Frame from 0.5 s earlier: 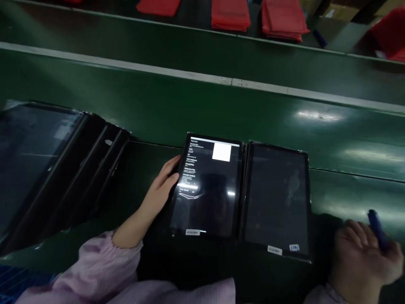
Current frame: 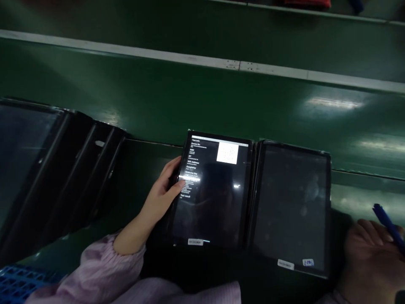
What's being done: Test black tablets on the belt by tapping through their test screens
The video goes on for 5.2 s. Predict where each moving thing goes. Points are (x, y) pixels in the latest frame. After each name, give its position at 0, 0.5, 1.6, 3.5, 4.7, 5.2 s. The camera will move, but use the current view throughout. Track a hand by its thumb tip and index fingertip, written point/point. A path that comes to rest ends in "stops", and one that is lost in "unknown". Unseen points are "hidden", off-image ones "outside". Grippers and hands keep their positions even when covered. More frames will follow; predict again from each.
black tablet with lit test screen: (214, 191) (214, 191) (212, 191) (390, 218) outside outside
black tablet with two white stickers: (292, 207) (292, 207) (292, 207) outside outside outside
left hand: (188, 179)/(185, 157) (184, 162)/(188, 141) (189, 143)/(193, 127) (338, 195)/(331, 177) unknown
right hand: outside/(398, 239) outside/(399, 240) outside/(391, 234) unknown

